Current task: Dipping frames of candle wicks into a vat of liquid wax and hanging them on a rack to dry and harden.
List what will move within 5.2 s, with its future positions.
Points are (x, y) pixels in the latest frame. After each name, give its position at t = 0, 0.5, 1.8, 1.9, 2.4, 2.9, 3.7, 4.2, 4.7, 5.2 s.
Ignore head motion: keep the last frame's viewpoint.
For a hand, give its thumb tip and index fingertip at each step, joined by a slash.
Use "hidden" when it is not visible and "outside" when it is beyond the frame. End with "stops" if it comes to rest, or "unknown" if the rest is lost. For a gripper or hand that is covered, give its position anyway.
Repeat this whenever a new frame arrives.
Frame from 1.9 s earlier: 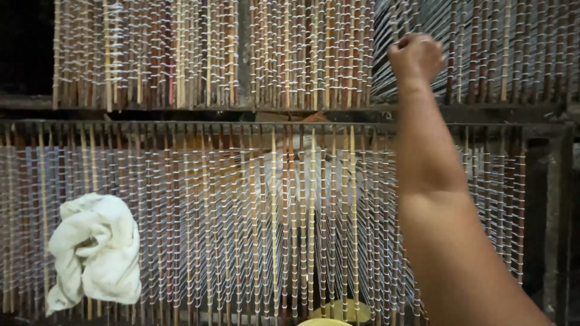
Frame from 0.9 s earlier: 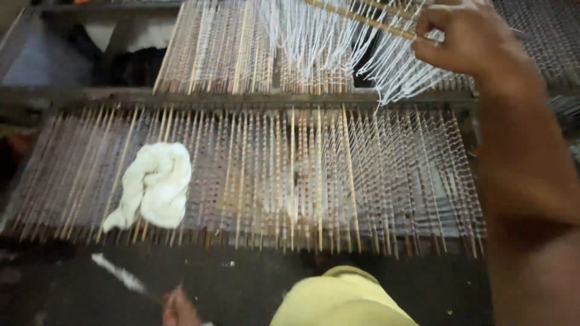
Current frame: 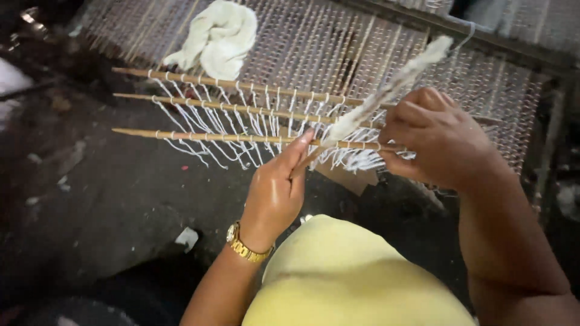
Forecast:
bunch of three wooden rods with hanging wicks: (285, 116) (263, 140) (280, 165) (286, 166) (290, 177) (304, 169) (273, 202) (158, 298) outside outside
wax-coated wooden stick: (358, 118) (360, 152) (278, 131) (294, 133) (159, 199) (198, 196) outside outside outside outside
left hand: (300, 163)/(308, 131) (294, 193)/(308, 156) (264, 206)/(257, 173) (270, 206)/(261, 174) (199, 252)/(182, 231) (231, 256)/(214, 232) outside outside outside outside
right hand: (387, 155)/(384, 132) (358, 164)/(353, 145) (368, 163)/(360, 153) (370, 166)/(362, 154) (370, 156)/(374, 152) (386, 144)/(385, 138) (348, 156)/(344, 148) (229, 247)/(224, 241) (46, 285)/(40, 276) outside

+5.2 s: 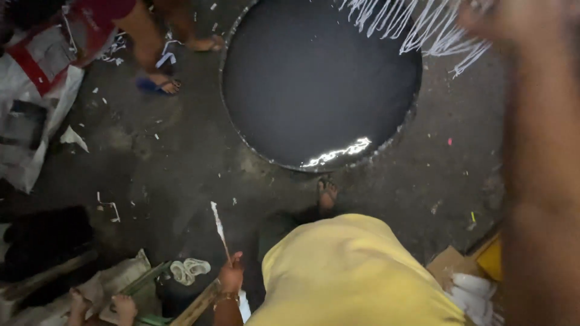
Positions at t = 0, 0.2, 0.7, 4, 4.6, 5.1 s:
bunch of three wooden rods with hanging wicks: (417, 18) (315, 69) (289, 120) (323, 59) (327, 64) (329, 62)
wax-coated wooden stick: (222, 237) (232, 243) (221, 224) (238, 240) (239, 245) (241, 245)
left hand: (236, 257)/(242, 252) (246, 269)/(251, 259) (233, 244)/(236, 246) (235, 263)/(238, 263) (240, 276)/(241, 263) (237, 283)/(237, 272)
right hand: (457, 39)/(477, 14) (374, 112)/(380, 109) (331, 166)/(335, 165) (369, 98)/(372, 94) stops

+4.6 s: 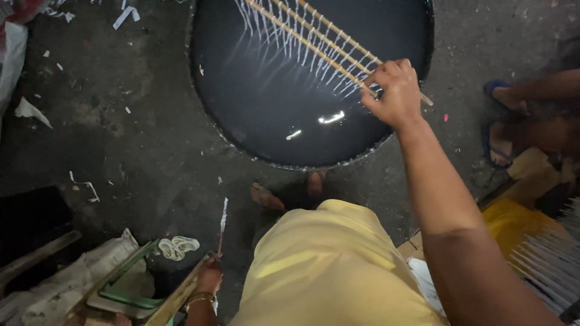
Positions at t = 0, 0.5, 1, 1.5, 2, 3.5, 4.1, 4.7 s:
bunch of three wooden rods with hanging wicks: (317, 38) (319, 35) (325, 38) (326, 40) (323, 40) (351, 7) (367, 26) (369, 29)
wax-coated wooden stick: (222, 232) (224, 231) (224, 231) (224, 232) (204, 225) (325, 130) (325, 133) (352, 156)
left hand: (225, 263)/(225, 250) (222, 270)/(221, 259) (221, 276)/(219, 260) (220, 274)/(217, 262) (197, 253)/(204, 245) (260, 173)/(275, 153) (277, 160)/(290, 148) (283, 184)/(300, 168)
right hand: (364, 89)/(368, 85) (364, 86)/(369, 80) (366, 89)/(370, 83) (365, 90)/(369, 85) (362, 90)/(365, 85) (431, 83)/(442, 69) (449, 110)/(466, 94) (455, 116)/(469, 103)

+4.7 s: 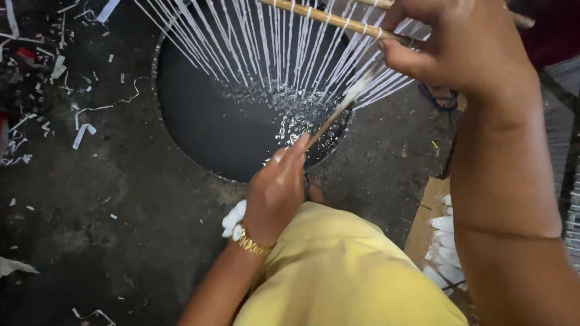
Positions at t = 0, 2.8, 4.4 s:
wax-coated wooden stick: (340, 110) (260, 92) (255, 164)
left hand: (300, 161)/(307, 140) (240, 157)/(241, 136) (228, 202)/(235, 194)
right hand: (391, 43)/(395, 31) (380, 20)/(390, 10) (402, 29)/(406, 11)

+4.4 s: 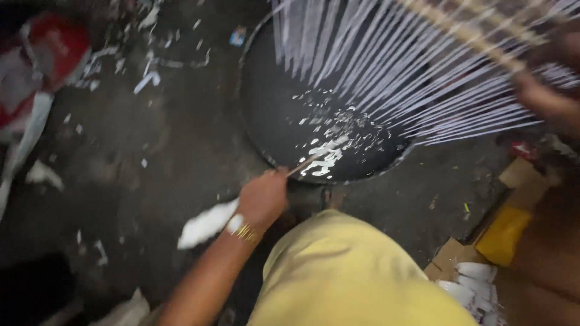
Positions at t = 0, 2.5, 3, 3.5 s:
bunch of three wooden rods with hanging wicks: (426, 36) hidden (418, 75) (514, 105)
wax-coated wooden stick: (313, 159) (270, 87) (290, 132) (304, 152)
left hand: (277, 185)/(283, 180) (255, 126)/(255, 117) (263, 160)/(268, 154) (268, 171)/(276, 163)

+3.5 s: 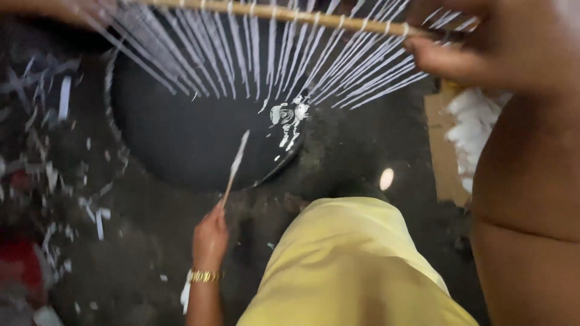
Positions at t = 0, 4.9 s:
bunch of three wooden rods with hanging wicks: (281, 18) outside
wax-coated wooden stick: (234, 172) outside
left hand: (221, 215)/(223, 202) (550, 60)/(547, 56)
right hand: (410, 44)/(413, 32) outside

